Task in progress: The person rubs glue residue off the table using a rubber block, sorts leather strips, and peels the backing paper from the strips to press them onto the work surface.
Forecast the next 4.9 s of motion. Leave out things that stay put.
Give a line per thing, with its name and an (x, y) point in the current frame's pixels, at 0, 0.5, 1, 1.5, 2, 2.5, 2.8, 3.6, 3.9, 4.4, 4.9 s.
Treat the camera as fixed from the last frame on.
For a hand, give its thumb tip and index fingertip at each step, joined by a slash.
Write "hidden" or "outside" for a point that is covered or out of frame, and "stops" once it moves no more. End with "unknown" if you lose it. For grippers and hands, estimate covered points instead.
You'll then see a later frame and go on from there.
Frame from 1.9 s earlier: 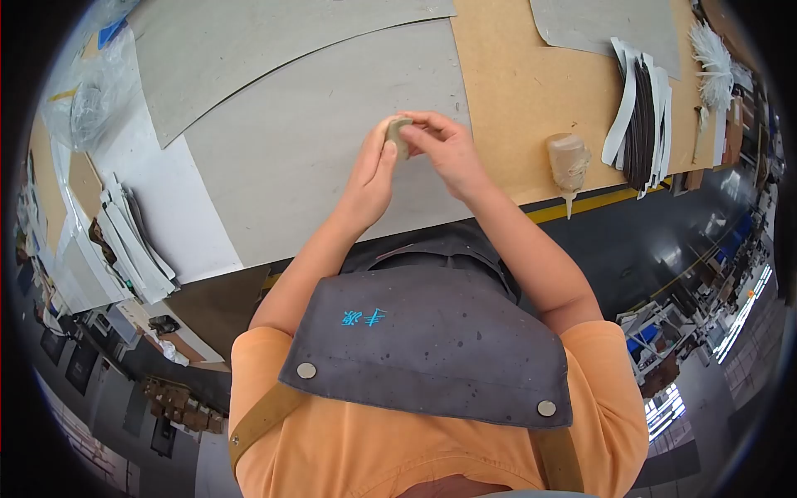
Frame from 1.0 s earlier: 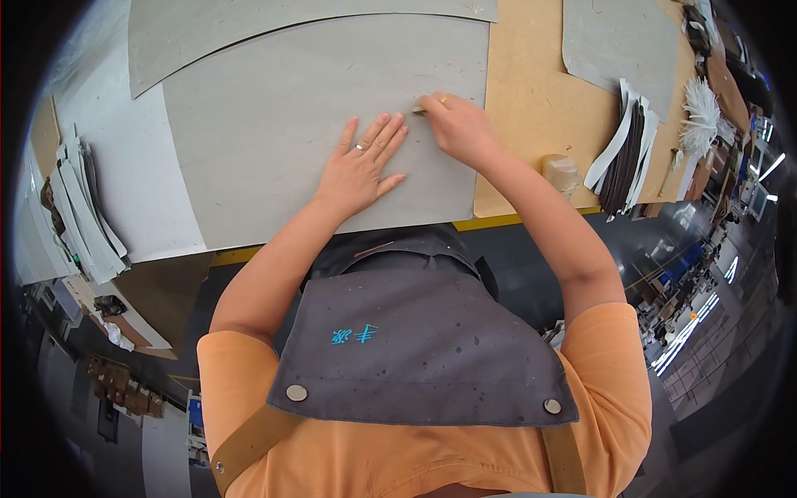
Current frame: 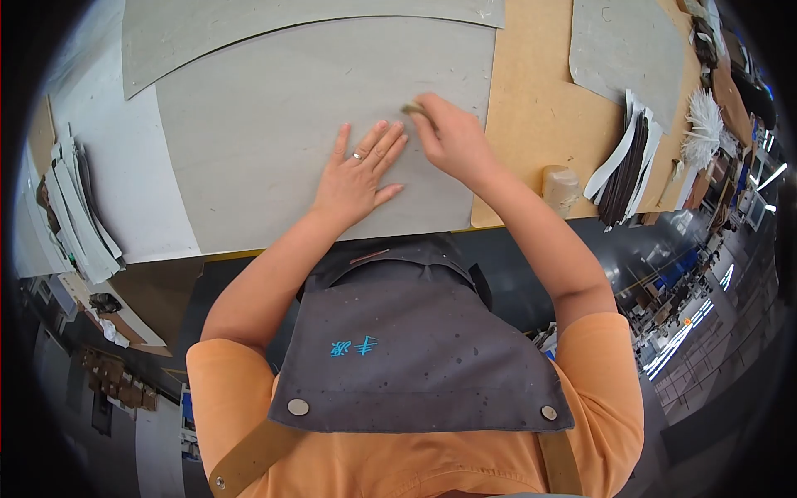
small olive-tan rubber block: (413, 108) (401, 119) (402, 120) (410, 127) (419, 128) (423, 107) (383, 119) (406, 100) (401, 123) (401, 128) (456, 120)
right hand: (421, 124)/(418, 115) (407, 123)/(409, 116) (409, 130)/(410, 122) (414, 140)/(417, 133) (417, 133)/(422, 125) (421, 116)/(425, 111) (396, 124)/(392, 117) (408, 110)/(411, 103) (404, 130)/(410, 126) (404, 132)/(410, 129) (444, 128)/(447, 125)

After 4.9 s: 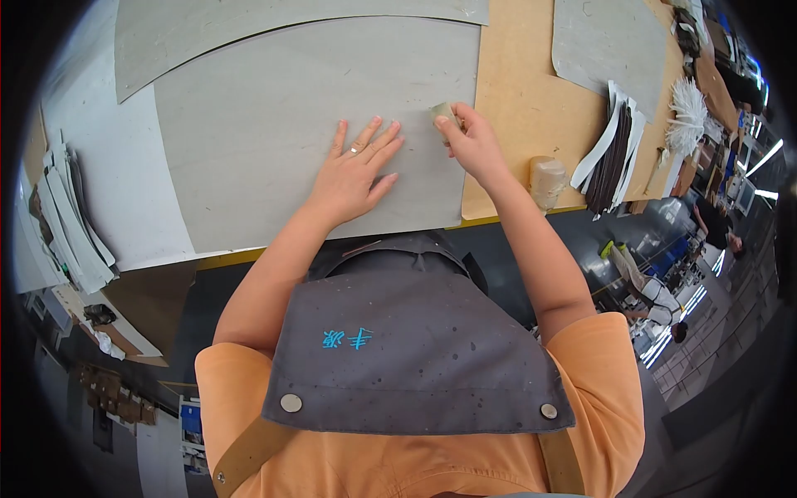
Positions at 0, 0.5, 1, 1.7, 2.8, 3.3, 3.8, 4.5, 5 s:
small olive-tan rubber block: (443, 115) (434, 117) (362, 118) hidden hidden (353, 143) hidden hidden hidden
left hand: (390, 173)/(396, 147) (383, 170)/(396, 150) (396, 204)/(401, 151) stops
right hand: (432, 122)/(435, 120) (437, 124)/(439, 118) (369, 127)/(367, 118) (370, 142)/(356, 137) (367, 148)/(358, 142) (366, 145)/(358, 137) (358, 154)/(349, 149) stops

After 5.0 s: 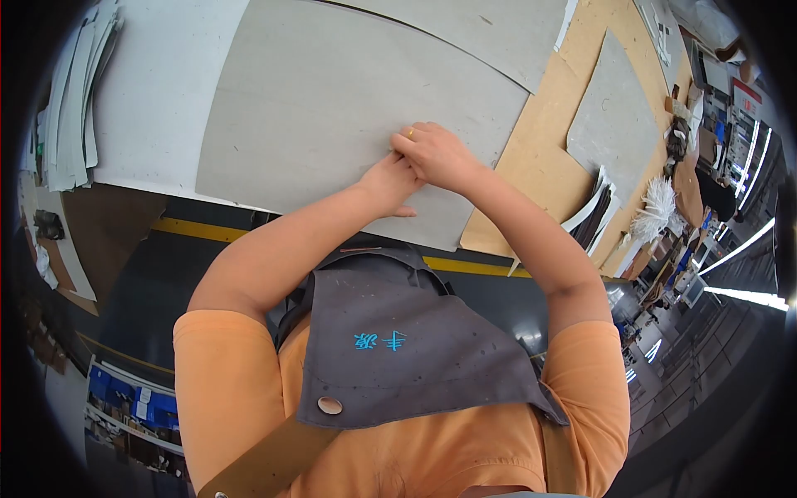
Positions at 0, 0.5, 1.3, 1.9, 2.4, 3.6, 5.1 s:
small olive-tan rubber block: hidden hidden (497, 149) (502, 285) (520, 313) hidden (511, 326)
left hand: (411, 216)/(420, 172) (410, 217)/(431, 167) (426, 190)/(440, 154) (432, 149)/(449, 136) (433, 104)/(437, 94) (457, 229)/(457, 221) (466, 320)/(469, 309)
right hand: (407, 154)/(404, 149) (403, 159)/(399, 150) (495, 154)/(500, 151) (501, 290)/(501, 281) (519, 318)/(518, 309) (513, 305)/(518, 294) (503, 338)/(507, 319)

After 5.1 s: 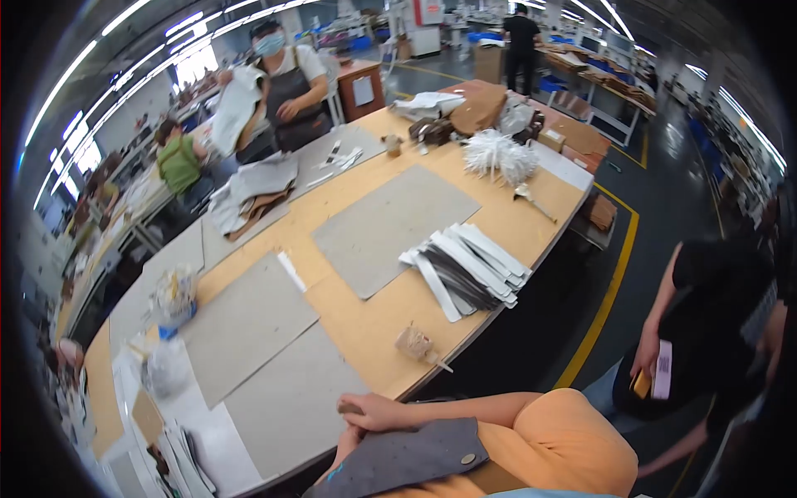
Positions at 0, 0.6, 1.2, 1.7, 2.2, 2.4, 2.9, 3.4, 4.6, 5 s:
small olive-tan rubber block: (350, 408) (361, 392) (369, 368) (377, 371) (373, 381) (376, 386) (363, 398) (364, 398) (396, 351) (309, 381)
left hand: (375, 431)/(375, 425) (372, 421)/(368, 409) (365, 424)/(354, 396) (370, 419)/(358, 387) (368, 415)/(363, 387) (368, 416)/(362, 390) (378, 415)/(373, 394) (369, 409)/(366, 389) (351, 403)/(331, 372) (327, 416)/(298, 391)
right hand: (346, 418)/(340, 408) (354, 400)/(354, 391) (367, 372)/(363, 369) (376, 375)/(372, 370) (373, 386)/(370, 379) (375, 390)/(372, 383) (361, 405)/(358, 395) (362, 404)/(358, 396) (394, 353)/(390, 348) (310, 384)/(305, 378)

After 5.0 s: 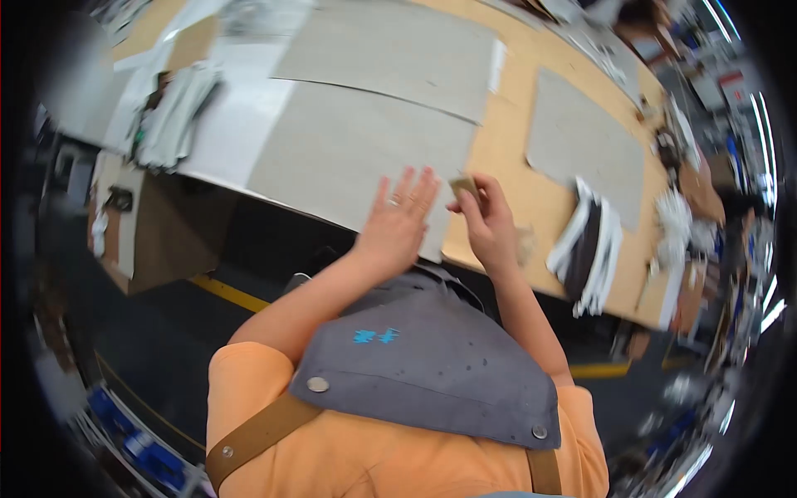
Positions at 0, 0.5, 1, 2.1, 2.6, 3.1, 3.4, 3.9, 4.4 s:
small olive-tan rubber block: (464, 189) (333, 188) (377, 188) (428, 246) (404, 241) (409, 198) (373, 190) (316, 175) (287, 151)
left hand: (421, 230)/(434, 180) (316, 225)/(315, 179) (273, 386)/(273, 325) outside unknown
right hand: (463, 194)/(462, 181) (325, 196)/(328, 188) (371, 193)/(371, 184) (426, 254)/(418, 235) (402, 251)/(392, 232) (399, 205)/(399, 185) (364, 197)/(361, 180) (315, 180)/(316, 168) (295, 141)/(295, 139)

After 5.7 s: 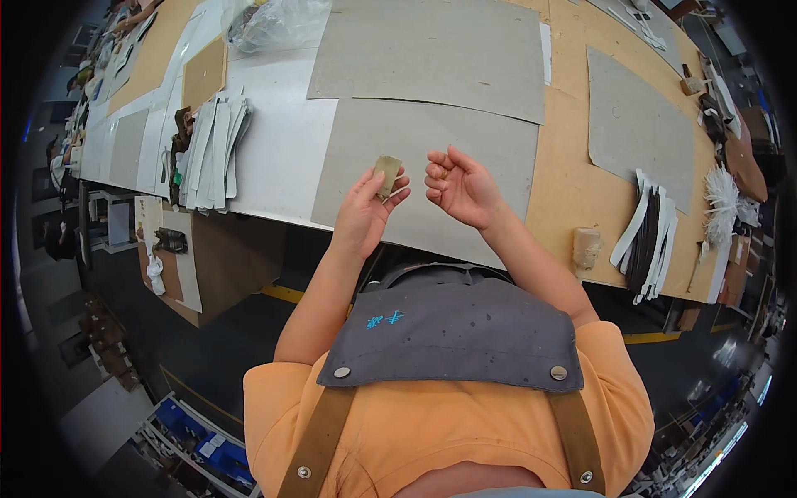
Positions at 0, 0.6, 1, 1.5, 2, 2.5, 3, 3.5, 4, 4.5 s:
small olive-tan rubber block: (386, 176) (440, 212) (419, 182) (415, 183) (423, 180) (438, 175) (458, 208) (483, 210) (481, 193) (418, 201)
left hand: (380, 173)/(394, 163) (447, 212)/(442, 211) (424, 185)/(413, 178) (422, 182)/(409, 175) (428, 181)/(427, 177) (443, 176)/(435, 178) (459, 210)/(451, 210) (482, 212)/(471, 210) (488, 198)/(476, 199) (425, 205)/(413, 203)
right hand: (450, 147)/(432, 157) (463, 218)/(448, 220) (452, 203)/(429, 185) (459, 201)/(427, 177) (453, 211)/(434, 174) (493, 202)/(454, 183) (506, 200)/(468, 177) (501, 212)/(467, 189) (515, 211)/(484, 189) (487, 240)/(463, 212)

